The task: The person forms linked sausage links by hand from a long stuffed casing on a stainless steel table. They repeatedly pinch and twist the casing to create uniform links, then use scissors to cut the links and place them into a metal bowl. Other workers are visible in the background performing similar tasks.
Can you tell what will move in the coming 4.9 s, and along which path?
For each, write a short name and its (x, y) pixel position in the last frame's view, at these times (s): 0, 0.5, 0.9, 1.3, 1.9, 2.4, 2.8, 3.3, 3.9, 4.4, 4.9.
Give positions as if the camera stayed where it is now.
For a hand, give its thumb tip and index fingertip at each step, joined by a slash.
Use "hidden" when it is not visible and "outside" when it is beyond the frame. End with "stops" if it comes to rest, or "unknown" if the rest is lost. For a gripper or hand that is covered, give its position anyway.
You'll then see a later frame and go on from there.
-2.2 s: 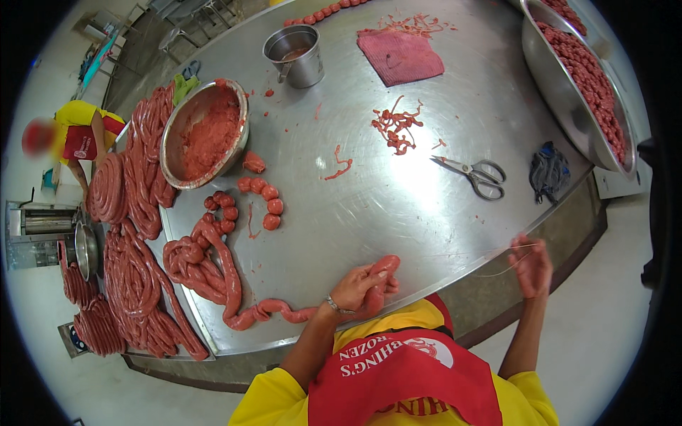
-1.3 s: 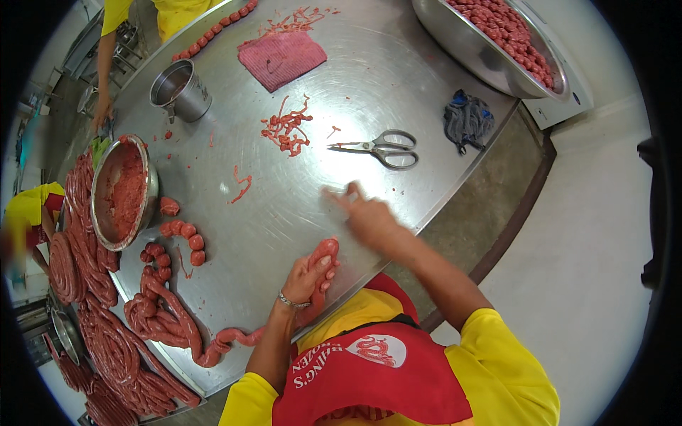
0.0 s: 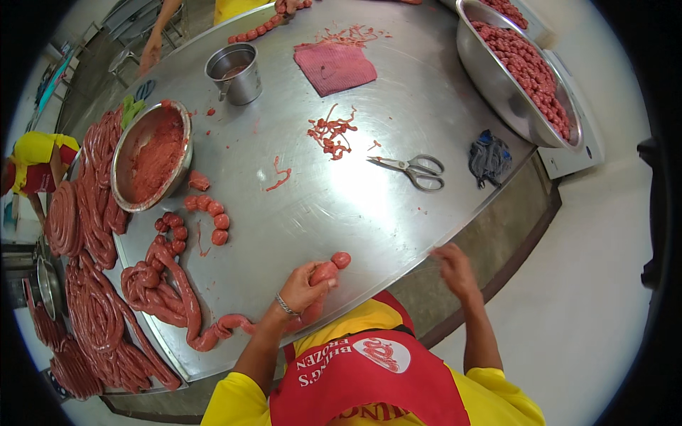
thin white string: (392, 263) (409, 274) (426, 285) (420, 283) (407, 298) (392, 313) (368, 302) (333, 283) (415, 292) (384, 266) (390, 282)
left hand: (332, 278)/(334, 273) (327, 270)/(340, 285) (330, 277)/(337, 291) (300, 264)/(316, 268) (305, 274)/(310, 280) (300, 269)/(307, 280) (293, 275)/(311, 265) (303, 264)/(315, 283) (297, 269)/(297, 276) (308, 283)/(296, 275) (287, 279)/(296, 286)
right hand: (437, 263)/(430, 253) (338, 307)/(317, 287) (451, 293)/(444, 292) (424, 297)/(423, 306) (331, 302)/(305, 283) (428, 316)/(423, 317) (447, 243)/(443, 243) (368, 299)/(348, 279) (436, 295)/(437, 302) (434, 254)/(432, 232) (314, 308)/(288, 294)

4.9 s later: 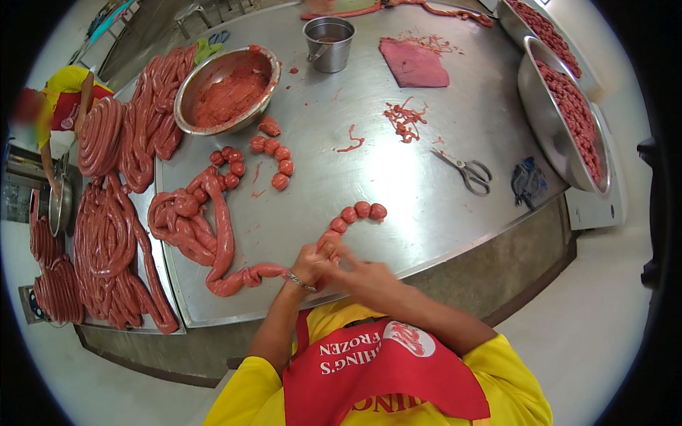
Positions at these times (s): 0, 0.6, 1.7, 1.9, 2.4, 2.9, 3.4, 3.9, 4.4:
thin white string: (425, 269) (431, 290) (451, 272) (399, 276) (382, 303) (413, 294) (420, 296) (427, 297) (435, 299)
left hand: (333, 240)/(338, 252) (322, 243)/(326, 252) (320, 255)/(318, 276) (315, 247)/(313, 269) (310, 261)/(308, 265) (301, 260)/(296, 266) (307, 259)/(308, 268) (359, 225)/(365, 235) (348, 230)/(351, 240)
right hand: (354, 274)/(332, 255) (468, 312)/(459, 319) (466, 276)/(455, 269) (453, 269)/(445, 269) (436, 319)/(434, 322) (446, 303)/(450, 310) (373, 241)/(376, 224) (371, 261)/(343, 242) (452, 299)/(452, 307)

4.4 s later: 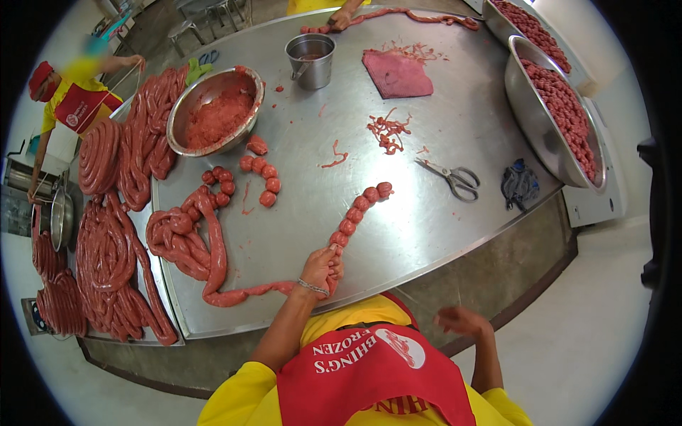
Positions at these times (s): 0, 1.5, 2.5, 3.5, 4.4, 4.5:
thin white string: (426, 307) (349, 238) (367, 258) hidden (459, 267) (420, 282)
right hand: (443, 306)/(444, 314) (362, 237)/(363, 227) (404, 266)/(394, 250) (488, 238)/(484, 243) (457, 291)/(447, 273) (451, 301)/(446, 296)

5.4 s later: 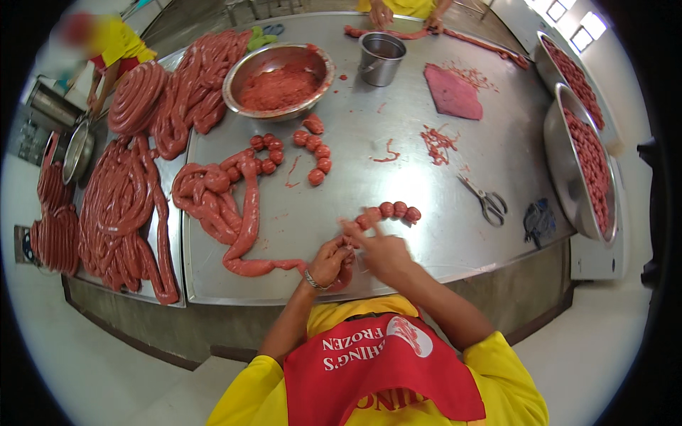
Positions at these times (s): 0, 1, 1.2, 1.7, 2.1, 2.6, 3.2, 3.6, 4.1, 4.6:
long stuffed sausage casing: (283, 263) (286, 264) (285, 265) (285, 265) (283, 263) (282, 260) (309, 271) (314, 270) stops
thin white string: hidden (470, 305) (465, 305) (450, 304) (435, 303) hidden hidden hidden hidden hidden
left hand: (349, 246)/(357, 247) (355, 236)/(359, 247) (359, 248)/(364, 254) (350, 232)/(364, 243) (349, 229)/(352, 240) (347, 269)/(332, 245) (307, 220)/(283, 208) (253, 181)/(251, 186) (200, 263)/(188, 257) (301, 279)/(293, 273)
right hand: (373, 248)/(354, 220) (473, 309)/(472, 314) (490, 248)/(485, 238) (399, 263)/(369, 239) (461, 324)/(458, 318) (481, 252)/(487, 243) (446, 221)/(442, 204) (448, 267)/(453, 251) (439, 265)/(445, 251) (348, 278)/(350, 253)

